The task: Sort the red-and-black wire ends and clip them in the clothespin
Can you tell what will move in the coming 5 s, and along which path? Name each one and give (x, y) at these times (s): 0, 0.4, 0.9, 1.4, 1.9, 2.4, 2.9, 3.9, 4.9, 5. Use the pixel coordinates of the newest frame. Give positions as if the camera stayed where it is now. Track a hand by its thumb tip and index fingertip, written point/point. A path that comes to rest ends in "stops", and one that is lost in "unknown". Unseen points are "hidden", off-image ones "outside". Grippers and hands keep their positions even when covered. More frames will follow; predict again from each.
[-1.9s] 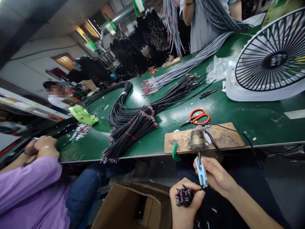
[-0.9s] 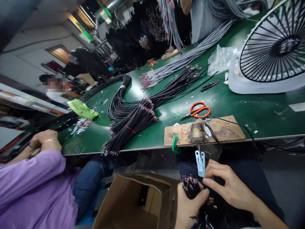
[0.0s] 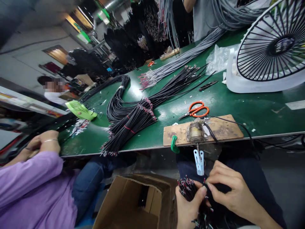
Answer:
bundle of black cables with red and white ends: (188, 189) (189, 190) (188, 189) (190, 192) (186, 190) (186, 188) (180, 184) (193, 187) (188, 185) (188, 188)
left hand: (205, 186)/(202, 191) (205, 189)/(200, 191) (206, 188)/(203, 191) (204, 185)/(203, 190) (205, 186)/(205, 190) (205, 192)/(204, 190) (199, 182)/(198, 182) (210, 188)/(202, 187) (205, 185)/(204, 189) (205, 189)/(206, 188)
right hand: (207, 182)/(208, 190) (207, 181)/(204, 187) (204, 178)/(205, 188) (210, 180)/(204, 184) (206, 175)/(206, 184) (207, 184)/(208, 192) (196, 149)/(194, 163) (200, 181)/(200, 187) (207, 181)/(206, 186) (207, 181)/(208, 188)

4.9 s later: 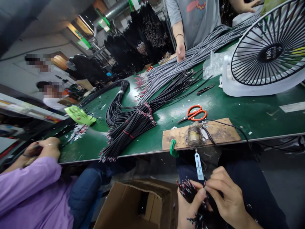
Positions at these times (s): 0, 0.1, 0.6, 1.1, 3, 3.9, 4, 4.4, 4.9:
bundle of black cables with red and white ends: (188, 190) (187, 193) (182, 196) (183, 190) (185, 188) (186, 190) (186, 193) (180, 194) (183, 188)
left hand: (205, 189)/(204, 194) (205, 194)/(205, 193) (201, 191)/(200, 193) (202, 184)/(201, 188) (198, 187)/(190, 186) (202, 194)/(200, 196) (202, 195)/(200, 195) (200, 187)/(198, 190) (197, 182)/(199, 189)
right hand: (207, 185)/(206, 190) (207, 186)/(207, 193) (198, 155)/(199, 165) (202, 153)/(194, 161) (208, 185)/(206, 185) (202, 185)/(203, 193) (202, 185)/(202, 192) (196, 154)/(194, 165) (203, 151)/(191, 162)

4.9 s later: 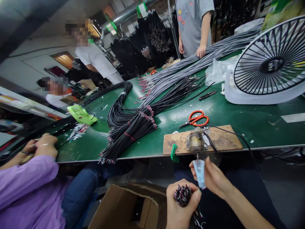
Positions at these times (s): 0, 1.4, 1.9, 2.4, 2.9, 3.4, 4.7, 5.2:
bundle of black cables with red and white ends: (183, 195) hidden hidden (182, 220) outside (189, 228) (198, 204) (187, 212)
black thread snips: (208, 95) (208, 95) (210, 99) (212, 103) (222, 218) (224, 217) hidden (246, 119)
right hand: (204, 157)/(192, 169) (232, 160)/(229, 163) (199, 93)/(203, 96) (215, 107)/(211, 106) (222, 220)/(211, 206) (221, 217)/(212, 209) (227, 208)/(216, 215) (237, 139)/(235, 133)

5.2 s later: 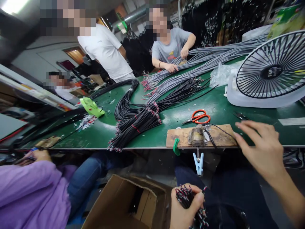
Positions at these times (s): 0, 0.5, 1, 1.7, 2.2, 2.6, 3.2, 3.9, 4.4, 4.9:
bundle of black cables with red and white ends: (185, 196) (187, 197) (185, 193) (185, 194) (181, 182) (182, 182) (193, 193) (187, 197) stops
left hand: (200, 192)/(198, 197) (202, 194)/(201, 197) (201, 191)/(201, 196) (206, 192)/(205, 194) (198, 178)/(197, 183) (196, 178)/(194, 184) (206, 193)/(200, 198) (201, 193)/(199, 197) (203, 191)/(200, 196) (203, 191)/(200, 196)
right hand: (235, 136)/(234, 131) (211, 186)/(208, 191) (209, 184)/(205, 187) (204, 171)/(202, 180) (200, 155)/(193, 166) (205, 155)/(195, 163) (200, 183)/(199, 189) (204, 185)/(203, 191) stops

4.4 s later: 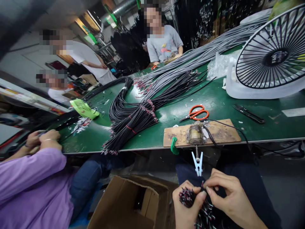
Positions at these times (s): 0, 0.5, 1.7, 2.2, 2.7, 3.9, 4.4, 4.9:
bundle of black cables with red and white ends: (187, 197) (188, 197) (182, 187) (182, 189) (192, 193) (186, 192) (181, 195) (184, 186)
left hand: (203, 191)/(201, 196) (204, 191)/(201, 196) (198, 180)/(198, 184) (198, 183)/(199, 188) (208, 193)/(202, 194) (201, 188)/(199, 191) (200, 187)/(198, 190) (199, 181)/(201, 184)
right hand: (207, 185)/(203, 192) (206, 184)/(204, 192) (199, 155)/(192, 163) (206, 158)/(198, 164) (201, 181)/(201, 189) (204, 181)/(205, 190) (197, 156)/(196, 165) (203, 151)/(195, 164)

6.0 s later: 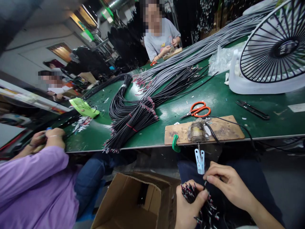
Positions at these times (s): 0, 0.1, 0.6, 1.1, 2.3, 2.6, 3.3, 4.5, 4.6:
bundle of black cables with red and white ends: (190, 192) (189, 192) (189, 191) (186, 189) (190, 192) (188, 190) (189, 186) (184, 183) (184, 183)
left hand: (205, 191)/(200, 192) (204, 190)/(200, 192) (205, 193)/(202, 196) (200, 186)/(196, 190) (209, 192)/(202, 195) (208, 193)/(202, 194) (205, 185)/(202, 188) (201, 177)/(202, 181) (201, 178)/(202, 181)
right hand: (205, 175)/(204, 183) (206, 176)/(204, 182) (206, 186)/(205, 191) (209, 183)/(206, 183) (204, 186)/(200, 179) (204, 183)/(200, 178) (208, 177)/(207, 185) (204, 150)/(196, 161) (207, 150)/(198, 161)

